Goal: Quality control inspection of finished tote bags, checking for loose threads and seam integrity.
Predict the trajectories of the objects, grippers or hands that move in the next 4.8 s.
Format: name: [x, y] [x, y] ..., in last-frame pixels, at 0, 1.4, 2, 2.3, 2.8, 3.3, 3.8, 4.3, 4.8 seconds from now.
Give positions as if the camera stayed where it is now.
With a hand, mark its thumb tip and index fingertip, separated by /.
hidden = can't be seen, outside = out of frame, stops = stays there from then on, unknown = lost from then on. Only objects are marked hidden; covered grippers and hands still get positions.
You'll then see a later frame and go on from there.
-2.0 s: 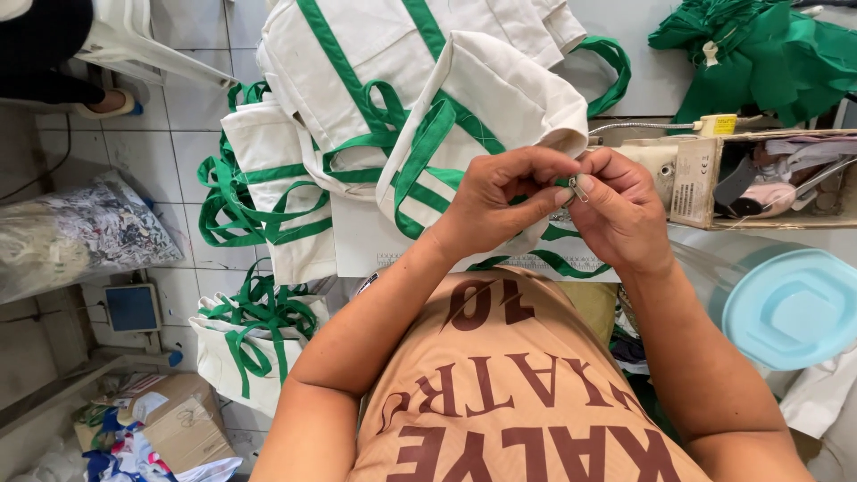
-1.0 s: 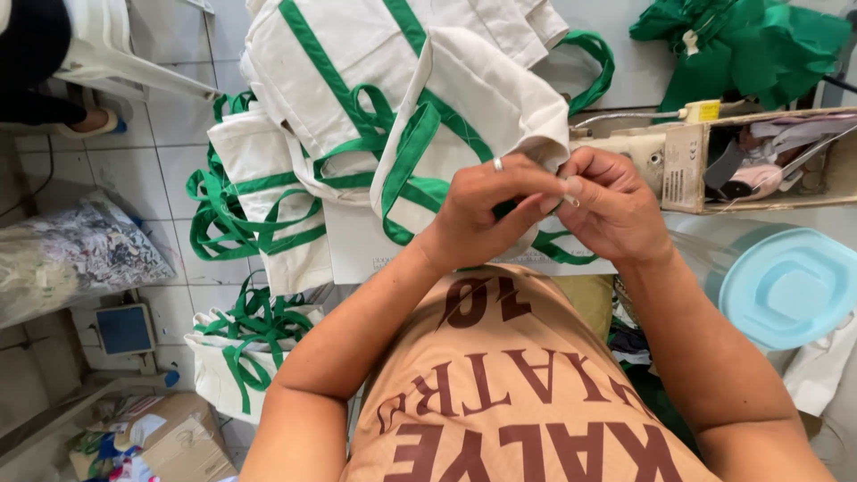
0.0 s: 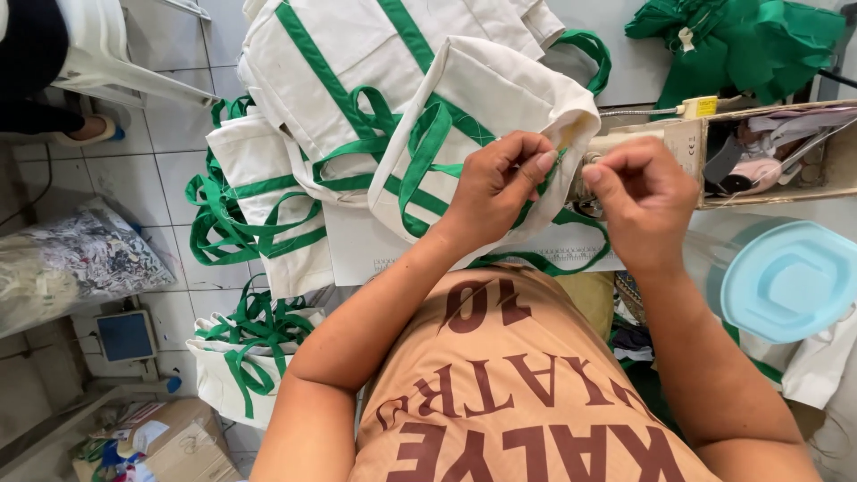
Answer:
white tote bag with green handles: [482, 131] [387, 397] outside outside outside outside [227, 415] [151, 441] [151, 441]
white tote bag with green handles: [359, 60] [359, 60] [359, 60] [359, 60] [359, 60] [359, 60] [359, 60] [359, 60] [398, 64]
left hand: [548, 156]/[555, 159] [538, 183]/[525, 198] [415, 145]/[376, 171] [241, 168]/[251, 198] outside outside [212, 387]/[197, 390] [287, 270]/[282, 258] [412, 183]/[391, 131]
right hand: [590, 160]/[601, 162] [537, 194]/[536, 217] [492, 256]/[492, 283] [489, 279]/[497, 305] [267, 349]/[230, 271] [274, 372]/[232, 356] [360, 314]/[343, 288] [418, 158]/[427, 114] [458, 210]/[459, 195]

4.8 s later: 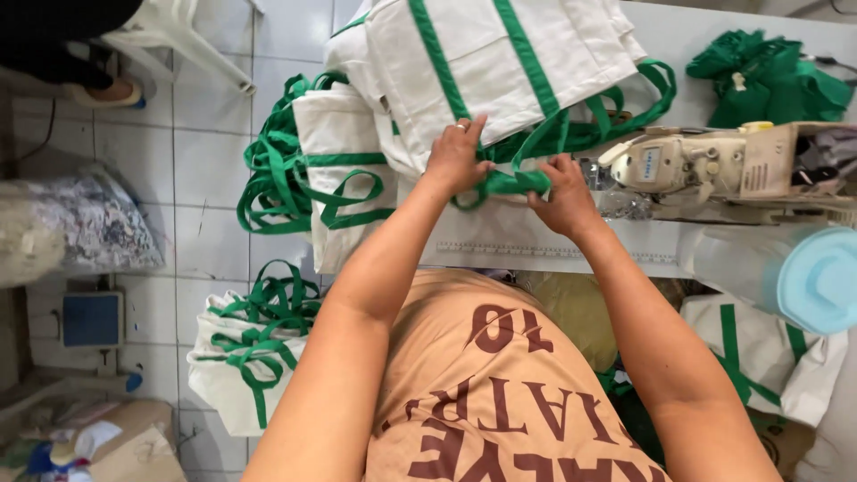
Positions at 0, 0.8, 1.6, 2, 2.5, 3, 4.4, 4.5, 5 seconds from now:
white tote bag with green handles: [495, 60] [544, 81] [495, 69] [473, 58] [455, 61] [497, 210] [585, 191] [587, 190] [543, 216]
left hand: [491, 167]/[483, 116] [525, 64]/[519, 57] [401, 14]/[393, 9] [418, 185]/[414, 196] [413, 103]/[406, 93] [475, 24]/[456, 62] [518, 103]/[516, 114] [528, 95]/[520, 109] [531, 151]/[531, 160]
right hand: [531, 196]/[537, 182] [520, 227]/[551, 210] [468, 148]/[434, 127] [426, 117]/[437, 112] [423, 32]/[475, 51] [517, 54]/[525, 57] [497, 300]/[484, 241] [485, 284]/[481, 269] [604, 238]/[602, 234]

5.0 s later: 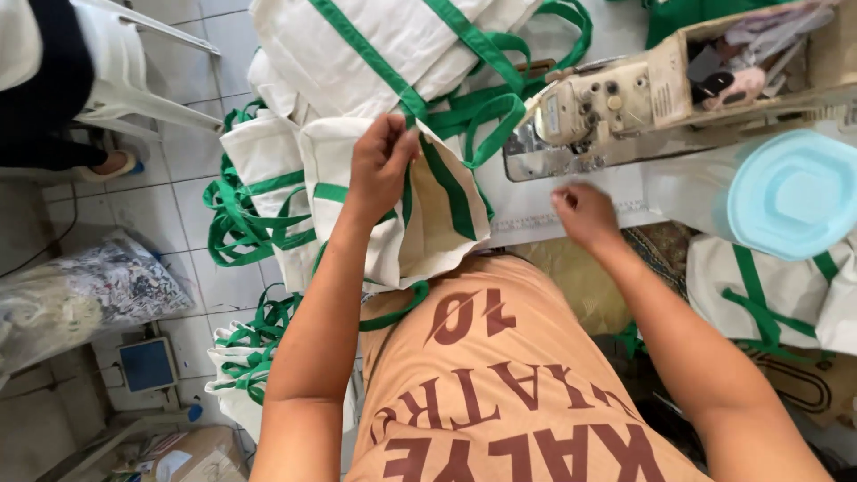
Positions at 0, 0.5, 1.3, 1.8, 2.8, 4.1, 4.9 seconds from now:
white tote bag with green handles: [395, 201] [406, 191] [379, 170] [377, 166] [376, 163] [377, 162] [380, 170]
small metal zipper slider: hidden hidden [466, 147] [458, 139] [462, 139] hidden [425, 90]
left hand: [410, 131]/[412, 141] [418, 128]/[423, 132] [455, 144]/[451, 141] [453, 136]/[456, 135] [457, 136]/[460, 136] [444, 130]/[443, 113] [424, 95]/[420, 77]
right hand: [551, 196]/[552, 193] [555, 173]/[554, 174] [472, 146]/[472, 133] [461, 140]/[460, 128] [469, 136]/[466, 132] [470, 116]/[470, 116] [443, 115]/[446, 115]

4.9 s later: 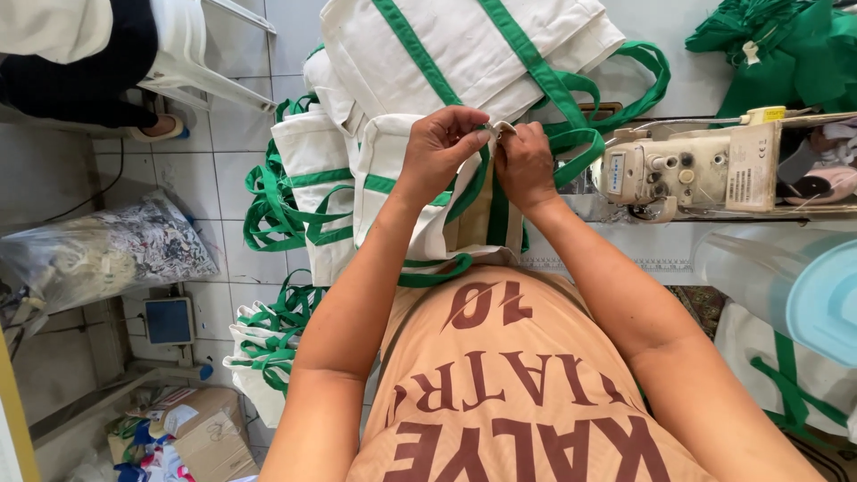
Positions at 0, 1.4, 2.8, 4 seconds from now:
small metal zipper slider: [490, 129] [492, 132] [509, 164] [513, 170]
left hand: [488, 133]/[487, 115] [495, 137]/[496, 119] [505, 166]/[512, 153] [515, 176]/[520, 162]
right hand: [498, 143]/[502, 145] [494, 158]/[504, 156] [511, 168]/[512, 163] [517, 172]/[515, 171]

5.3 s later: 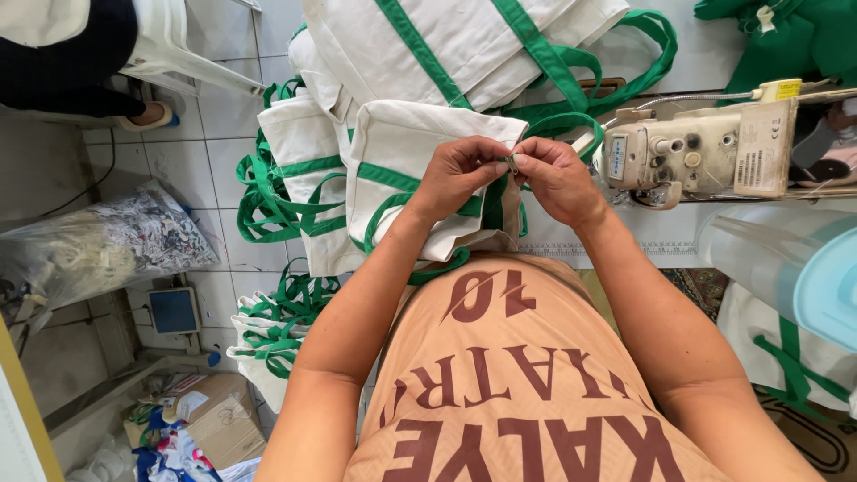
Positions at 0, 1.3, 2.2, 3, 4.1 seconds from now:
left hand: [519, 168]/[521, 151] [508, 165]/[514, 153] [507, 167]/[516, 155] [502, 170]/[514, 167] [509, 147]/[514, 155]

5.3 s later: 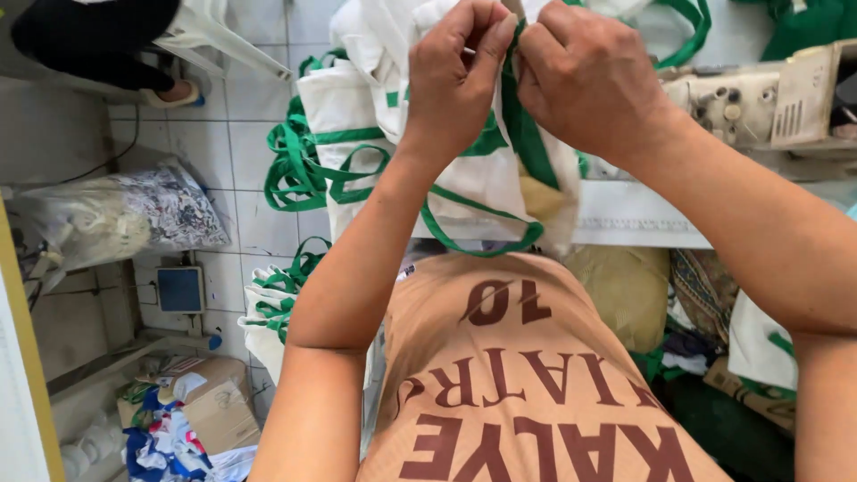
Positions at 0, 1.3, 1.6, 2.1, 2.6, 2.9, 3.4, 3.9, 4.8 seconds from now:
white tote bag with green handles: [489, 161] [365, 148] [286, 179] [181, 422] [269, 330] stops
white tote bag with green handles: outside outside outside outside outside outside outside outside [462, 35]
left hand: [509, 22]/[504, 43] [171, 87]/[191, 137] [71, 213]/[119, 237] [25, 467]/outside [302, 281]/[288, 274] [364, 223]/[360, 207] [398, 180]/[394, 165] [404, 94]/[394, 22] [394, 79]/[406, 68]
right hand: [525, 47]/[545, 60] [491, 136]/[489, 144] [423, 130]/[408, 132] [264, 376]/[274, 371] [441, 113]/[420, 87] [477, 86]/[474, 55] [534, 2]/[526, 4] [464, 23]/[486, 36] [479, 193]/[461, 148]

